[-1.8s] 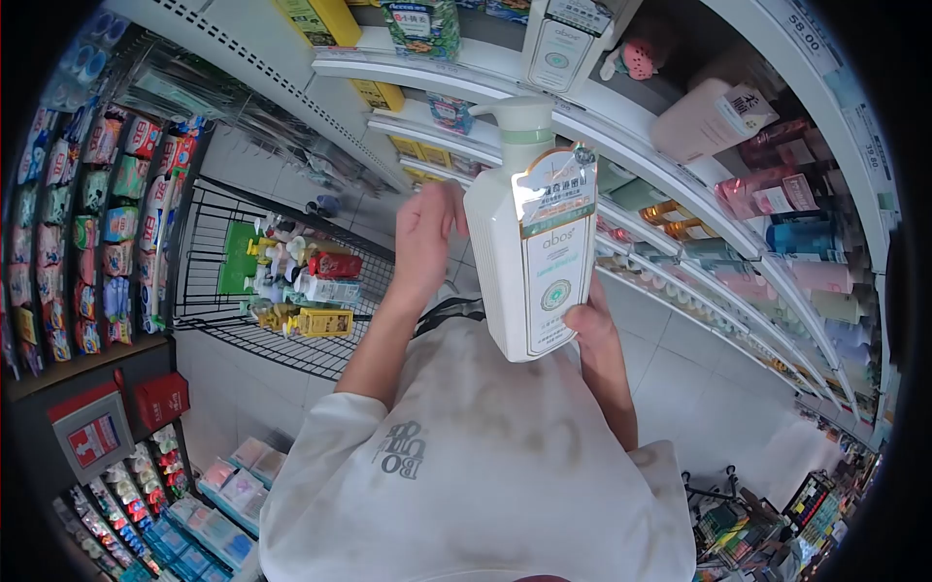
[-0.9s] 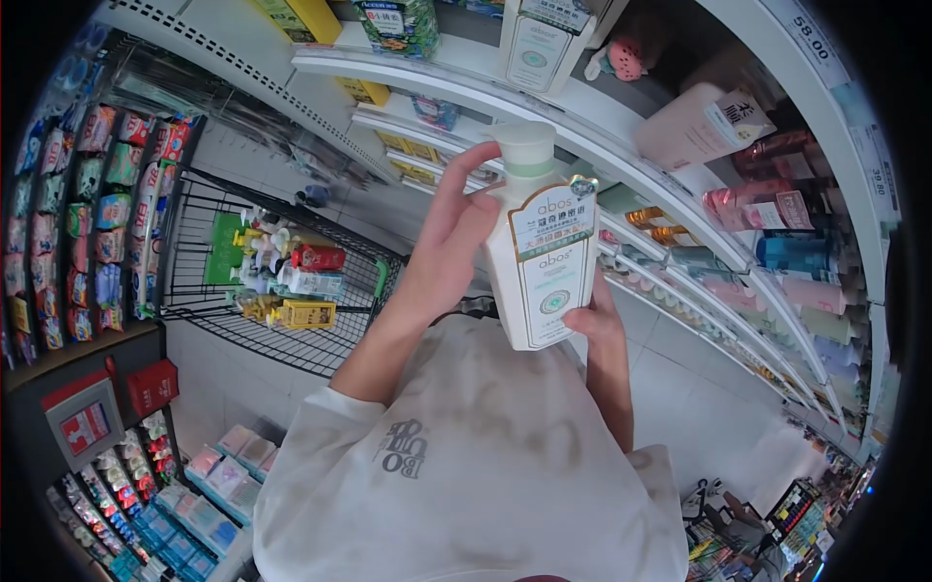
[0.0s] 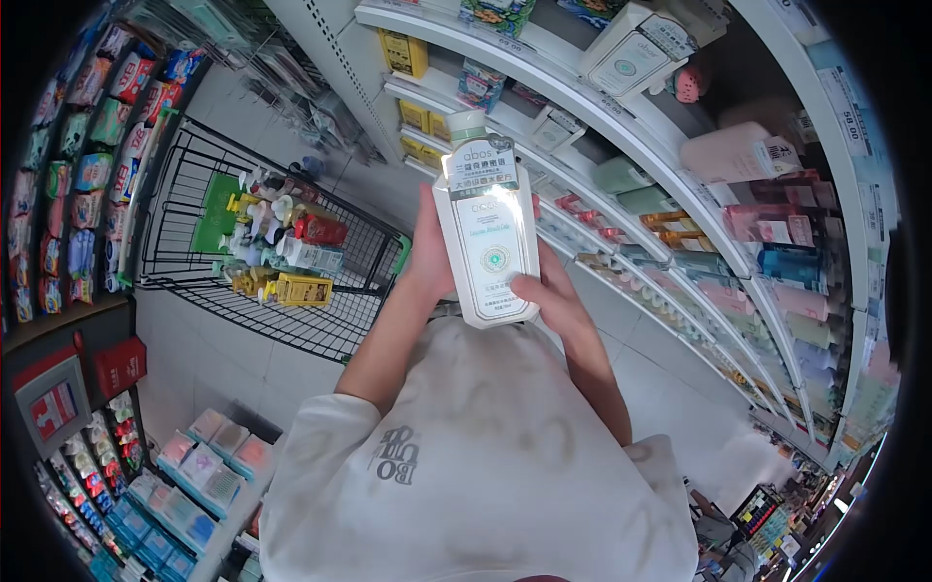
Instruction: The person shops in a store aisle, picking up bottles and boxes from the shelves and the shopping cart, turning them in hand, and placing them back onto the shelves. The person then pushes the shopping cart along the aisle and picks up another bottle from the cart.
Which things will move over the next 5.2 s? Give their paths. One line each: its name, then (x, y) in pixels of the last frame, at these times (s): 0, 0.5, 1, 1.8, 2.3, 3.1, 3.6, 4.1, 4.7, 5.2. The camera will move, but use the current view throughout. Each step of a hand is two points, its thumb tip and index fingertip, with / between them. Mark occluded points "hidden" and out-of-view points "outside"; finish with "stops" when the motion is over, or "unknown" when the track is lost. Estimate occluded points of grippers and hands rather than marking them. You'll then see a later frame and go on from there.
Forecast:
white pump bottle with green collar: (488, 226) (433, 248) (424, 296) (471, 281) (547, 216) (599, 163) (585, 157) stops
left hand: (428, 180)/(505, 178) (363, 208)/(436, 207) (377, 273)/(431, 265) (465, 258)/(484, 220) (420, 184)/(420, 204) (366, 237)/(370, 245) (355, 242)/(359, 262) (359, 241)/(360, 251) (368, 244)/(369, 254) (339, 256)/(343, 269)
right hand: (515, 281)/(502, 222) (477, 260)/(476, 250) (424, 280)/(441, 256) (493, 262)/(486, 243) (594, 229)/(593, 219) (612, 172)/(622, 168) (594, 154)/(606, 150) (596, 133)/(624, 127) (609, 128)/(617, 117) (600, 194)/(613, 191)

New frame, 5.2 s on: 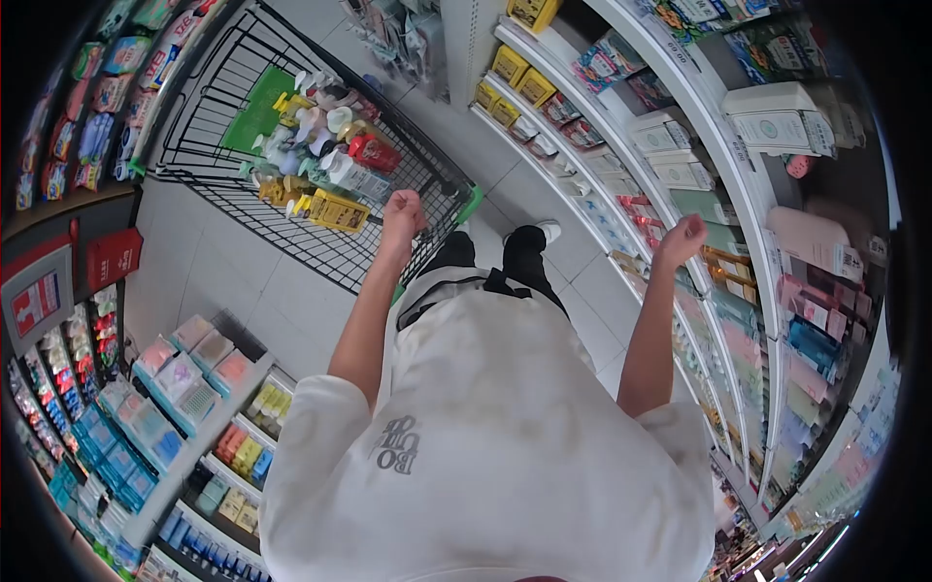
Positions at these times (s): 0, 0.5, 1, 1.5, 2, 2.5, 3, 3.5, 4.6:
blue and pink patterned shampoo bottle: (357, 178) (357, 178) (357, 178) (357, 178) (357, 178) (358, 176) (370, 185) (369, 189) (660, 270)
left hand: (413, 190)/(414, 205) (300, 229)/(306, 229) (313, 261)/(311, 256) (299, 270)/(296, 272) (299, 188)/(299, 188) (342, 162)/(327, 152) (366, 180)/(359, 178) (356, 192)/(349, 185) (590, 268)/(591, 198)
right hand: (685, 216)/(695, 217) (567, 300)/(565, 302) (552, 244)/(550, 244) (552, 251)/(551, 250) (563, 260)/(560, 260) (575, 309)/(573, 308) (580, 284)/(576, 281) (571, 256)/(568, 252) (725, 286)/(693, 206)

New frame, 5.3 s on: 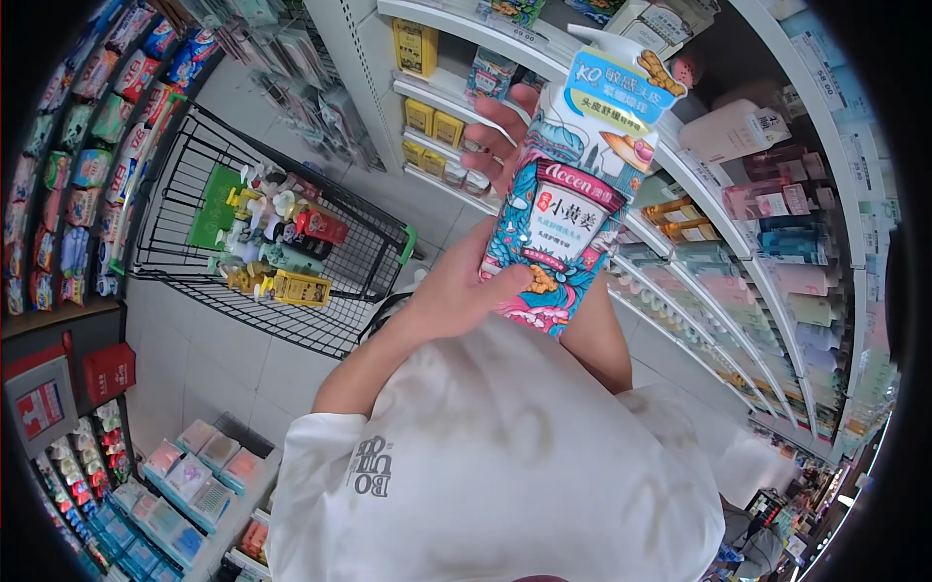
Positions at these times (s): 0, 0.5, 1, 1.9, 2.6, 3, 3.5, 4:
blue and pink patterned shampoo bottle: (568, 201) (528, 165) (530, 167) (537, 165) (539, 161) stops
left hand: (529, 274)/(526, 232) (493, 226)/(498, 197) (502, 234)/(500, 197) (497, 263)/(493, 191) (498, 230)/(502, 188) (515, 261)/(499, 180) (529, 290)/(494, 177) (532, 297)/(498, 183)
right hand: (599, 126)/(524, 90) (620, 134)/(498, 88) (601, 137)/(505, 107) (604, 135)/(504, 108) (602, 133)/(513, 109) (604, 121)/(510, 99) (612, 127)/(515, 96) unknown

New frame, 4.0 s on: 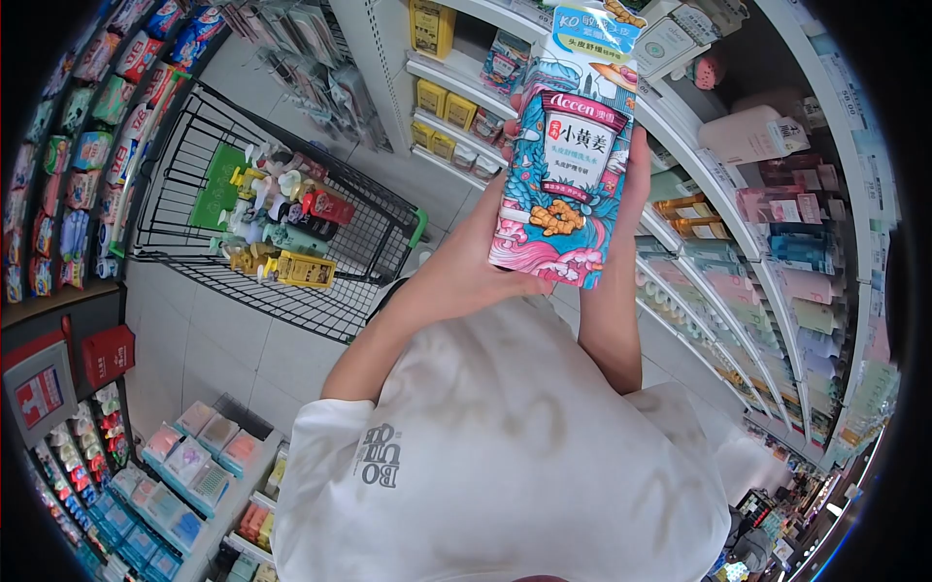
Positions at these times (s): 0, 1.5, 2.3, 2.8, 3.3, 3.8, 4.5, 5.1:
blue and pink patterned shampoo bottle: (571, 148) (558, 152) (556, 153) (560, 156) (530, 181) (541, 197) (537, 125) (535, 81)
left hand: (559, 292)/(526, 172) (510, 228)/(515, 198) (541, 205)/(526, 179) (536, 230)/(525, 177) (516, 236)/(500, 191) (509, 238)/(501, 189) (487, 168)/(485, 159) (513, 88)/(537, 95)

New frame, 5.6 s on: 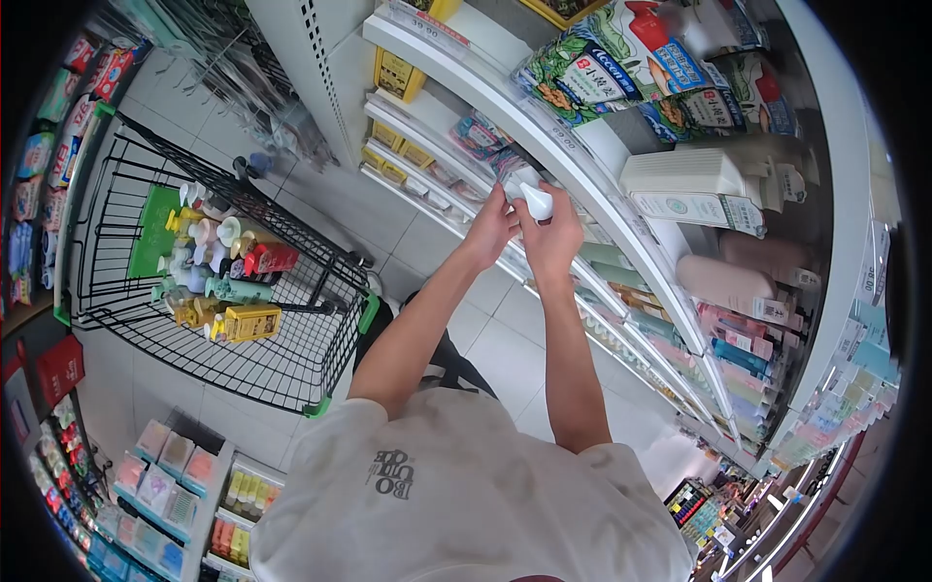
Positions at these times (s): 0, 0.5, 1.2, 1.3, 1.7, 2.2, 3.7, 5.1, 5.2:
black wire shopping cart with green trim: (218, 269) (218, 269) (218, 269) (218, 269) (218, 269) (218, 269) (224, 297) (231, 346) (229, 336)
left hand: (496, 183)/(527, 185) (500, 171)/(523, 172) (489, 191)/(502, 200) (458, 199)/(468, 222) (301, 281)/(305, 289) (286, 345)/(290, 345) (365, 387)/(331, 357) (367, 405)/(336, 377) (358, 400)/(336, 378)
right hand: (517, 202)/(543, 189) (522, 180)/(544, 170) (554, 173)/(559, 168) (556, 192)/(562, 181) (437, 331)/(437, 321) (398, 336)/(399, 332) (489, 444)/(486, 439) (350, 370)/(347, 368) (334, 358)/(333, 354)

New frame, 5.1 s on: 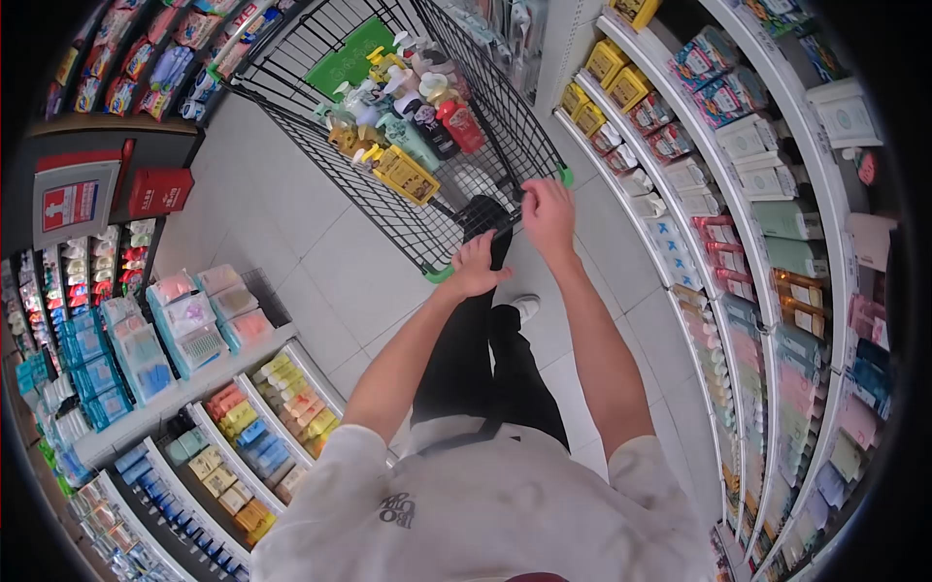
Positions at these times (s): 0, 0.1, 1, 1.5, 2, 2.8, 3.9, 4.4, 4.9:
yellow ginger shampoo pump bottle: (402, 175) (402, 175) (418, 187) (426, 190) (443, 171) (536, 192) (526, 190) (520, 185) (565, 209)
black wire shopping cart with green trim: (400, 128) (400, 128) (431, 138) (433, 143) (439, 148) (458, 121) stops
left hand: (511, 274)/(489, 231) (502, 264)/(488, 233) (396, 168)/(392, 159) (419, 180)/(411, 172) (437, 169)/(431, 160) (548, 136)/(550, 87) (526, 154)/(538, 141) (516, 151)/(529, 135) (567, 217)/(568, 165)
right hand: (529, 195)/(528, 190) (507, 193)/(507, 189) (528, 217)/(528, 215) (529, 218)/(526, 219) (523, 221)/(521, 208) (514, 232)/(585, 177) unknown

